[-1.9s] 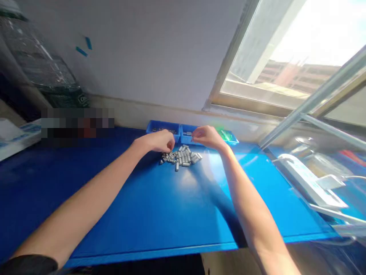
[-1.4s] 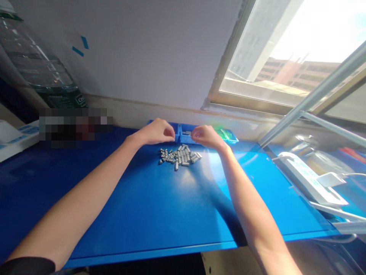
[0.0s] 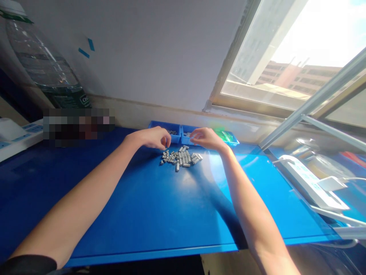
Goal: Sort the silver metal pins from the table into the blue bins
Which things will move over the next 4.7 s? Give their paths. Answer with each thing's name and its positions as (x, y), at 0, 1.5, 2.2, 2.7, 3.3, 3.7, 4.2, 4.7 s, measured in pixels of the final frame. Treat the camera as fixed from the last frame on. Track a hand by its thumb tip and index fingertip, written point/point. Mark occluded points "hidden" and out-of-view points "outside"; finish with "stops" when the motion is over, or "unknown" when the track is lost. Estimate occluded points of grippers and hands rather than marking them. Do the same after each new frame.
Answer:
short silver metal pin: hidden (166, 152) (171, 145) (168, 148) hidden hidden hidden (171, 128)
long silver metal pin: hidden hidden (182, 149) (184, 151) (194, 132) hidden hidden hidden
long silver metal pin: hidden hidden hidden hidden hidden hidden (187, 153) (191, 143)
left hand: (164, 150)/(167, 149) (163, 153)/(165, 153) (173, 123)/(173, 123) (166, 151)/(167, 151) (156, 149)/(161, 145) (154, 145)/(158, 142) (155, 146)/(157, 146) (172, 125)/(170, 124)
right hand: (192, 141)/(191, 140) (197, 130)/(195, 129) (186, 151)/(183, 148) (185, 154)/(183, 149) (194, 133)/(192, 129) (191, 153)/(188, 151) (190, 155)/(186, 152) (193, 144)/(190, 140)

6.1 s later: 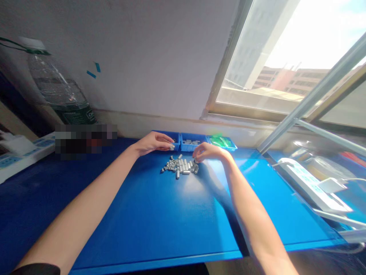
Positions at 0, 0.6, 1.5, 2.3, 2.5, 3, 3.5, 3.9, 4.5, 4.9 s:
short silver metal pin: (173, 147) (170, 152) hidden (156, 155) (158, 158) (163, 157) (168, 138) (169, 138) hidden hidden
long silver metal pin: (194, 160) (195, 158) (195, 142) hidden hidden hidden hidden hidden hidden hidden
long silver metal pin: hidden hidden hidden (195, 150) (194, 145) (194, 140) hidden hidden hidden hidden
long silver metal pin: hidden hidden hidden hidden hidden hidden (181, 157) (182, 157) (192, 148) (188, 142)
left hand: (172, 147)/(173, 144) (171, 149)/(174, 144) (159, 161)/(164, 157) (150, 158)/(156, 155) (154, 160)/(158, 159) (164, 160)/(162, 160) (168, 138)/(168, 138) (171, 137)/(169, 136) (170, 162)/(171, 162) (173, 157)/(173, 156)
right hand: (197, 161)/(194, 159) (197, 159)/(194, 157) (201, 137)/(200, 138) (197, 150)/(195, 149) (199, 146)/(195, 143) (195, 141)/(193, 140) (187, 157)/(180, 158) (185, 157)/(181, 157) (193, 148)/(191, 151) (196, 138)/(194, 139)

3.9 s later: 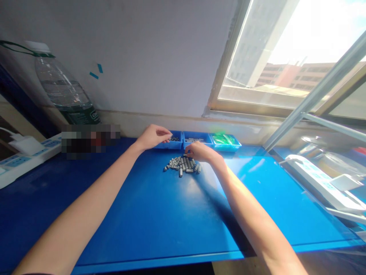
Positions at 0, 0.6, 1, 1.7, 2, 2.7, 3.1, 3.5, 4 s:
short silver metal pin: hidden (174, 159) (175, 155) (171, 129) (172, 138) hidden hidden hidden hidden
short silver metal pin: hidden hidden hidden hidden hidden (172, 161) (175, 144) (170, 128) hidden
long silver metal pin: (185, 155) (194, 146) (191, 140) hidden hidden hidden hidden hidden hidden
long silver metal pin: hidden hidden hidden (192, 160) (193, 160) (198, 138) (199, 139) hidden hidden
left hand: (173, 135)/(171, 134) (172, 161)/(173, 161) (175, 155)/(176, 155) (167, 130)/(168, 128) (173, 136)/(174, 134) (170, 163)/(173, 162) (177, 143)/(176, 143) (167, 126)/(168, 125) (175, 160)/(175, 158)
right hand: (188, 156)/(184, 156) (196, 145)/(194, 149) (199, 136)/(197, 137) (194, 162)/(192, 160) (196, 162)/(192, 160) (200, 138)/(198, 135) (198, 138)/(198, 137) (194, 163)/(192, 161) (191, 158)/(189, 157)

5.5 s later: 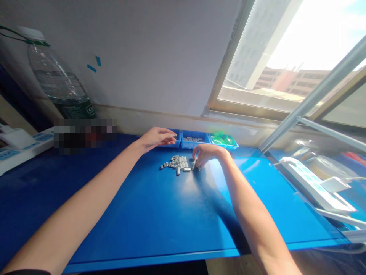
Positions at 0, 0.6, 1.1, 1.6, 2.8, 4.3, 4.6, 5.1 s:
short silver metal pin: hidden (175, 157) (177, 144) (173, 131) hidden hidden hidden hidden
short silver metal pin: hidden hidden hidden hidden hidden (176, 158) (175, 159) (175, 139)
long silver metal pin: (194, 163) (194, 145) (197, 133) hidden hidden hidden hidden hidden
long silver metal pin: hidden (194, 166) (194, 166) (193, 166) (200, 139) hidden hidden hidden
long silver metal pin: (186, 170) (186, 170) (186, 170) (186, 170) (186, 170) (191, 153) (195, 142) (196, 174)
left hand: (176, 137)/(176, 137) (173, 158)/(175, 157) (178, 146)/(178, 144) (171, 127)/(172, 128) (176, 157)/(177, 156) (175, 161)/(177, 158) (174, 160)/(177, 158) (178, 137)/(175, 135)
right hand: (198, 169)/(193, 162) (197, 147)/(195, 144) (197, 133)/(196, 132) (191, 166)/(193, 162) (200, 135)/(200, 135) (194, 156)/(195, 152) (196, 145)/(199, 144) (191, 145)/(193, 145)

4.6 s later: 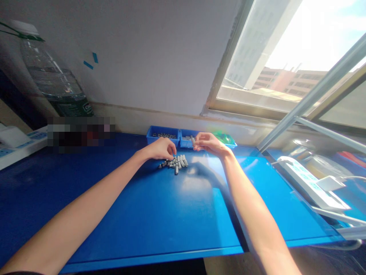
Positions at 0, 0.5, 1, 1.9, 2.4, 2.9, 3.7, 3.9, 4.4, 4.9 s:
short silver metal pin: (173, 158) (173, 138) hidden hidden hidden hidden hidden hidden hidden hidden
short silver metal pin: hidden hidden hidden hidden (164, 163) (175, 144) hidden hidden hidden hidden
short silver metal pin: hidden hidden hidden hidden hidden hidden hidden (168, 163) (173, 145) (171, 132)
long silver metal pin: (194, 141) (195, 173) (200, 185) (190, 149) (195, 138) hidden hidden hidden hidden hidden
long silver metal pin: hidden hidden hidden hidden hidden (186, 162) (193, 143) (196, 137) hidden hidden
left hand: (172, 160)/(176, 158) (177, 136)/(174, 135) (179, 139)/(177, 138) (173, 160)/(173, 158) (162, 165)/(165, 162) (176, 144)/(177, 139) (168, 161)/(172, 157) (166, 163)/(169, 161) (173, 147)/(176, 142) (171, 132)/(170, 129)
right hand: (195, 144)/(197, 143) (189, 144)/(192, 144) (200, 188)/(197, 175) (192, 153)/(188, 150) (195, 139)/(196, 138) (189, 168)/(187, 162) (195, 145)/(193, 142) (196, 139)/(196, 137) (187, 155)/(184, 150) (188, 159)/(186, 157)

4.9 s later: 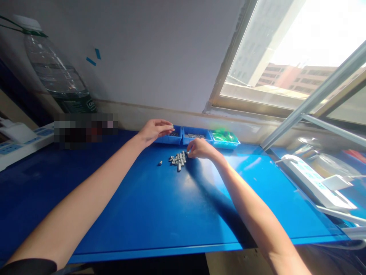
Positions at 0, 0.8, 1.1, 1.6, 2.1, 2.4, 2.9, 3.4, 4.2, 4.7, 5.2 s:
short silver metal pin: hidden (176, 153) (173, 127) (175, 135) hidden hidden hidden hidden hidden hidden hidden
short silver metal pin: hidden hidden hidden hidden hidden (176, 156) (176, 156) (178, 142) (173, 148) hidden hidden
long silver metal pin: (188, 154) (196, 136) hidden hidden hidden hidden hidden hidden hidden hidden hidden
long silver metal pin: hidden hidden (184, 155) (185, 154) (190, 139) (195, 133) hidden hidden hidden hidden hidden
long silver metal pin: hidden hidden hidden hidden hidden hidden (185, 160) (185, 160) (189, 156) (198, 135) (197, 136)
left hand: (174, 129)/(172, 127) (174, 155)/(176, 153) (171, 127)/(171, 126) (177, 134)/(176, 133) (177, 156)/(177, 157) (175, 157)/(176, 157) (176, 158)/(176, 157) (178, 139)/(180, 140) (179, 147)/(180, 146) (178, 156)/(178, 157) (182, 153)/(180, 147)
right hand: (191, 156)/(188, 154) (199, 133)/(198, 130) (188, 146)/(187, 144) (187, 156)/(184, 153) (193, 140)/(190, 137) (199, 130)/(198, 130) (199, 127)/(198, 128) (187, 156)/(186, 154) (191, 160)/(188, 157) (198, 134)/(200, 131) (198, 133)/(198, 132)

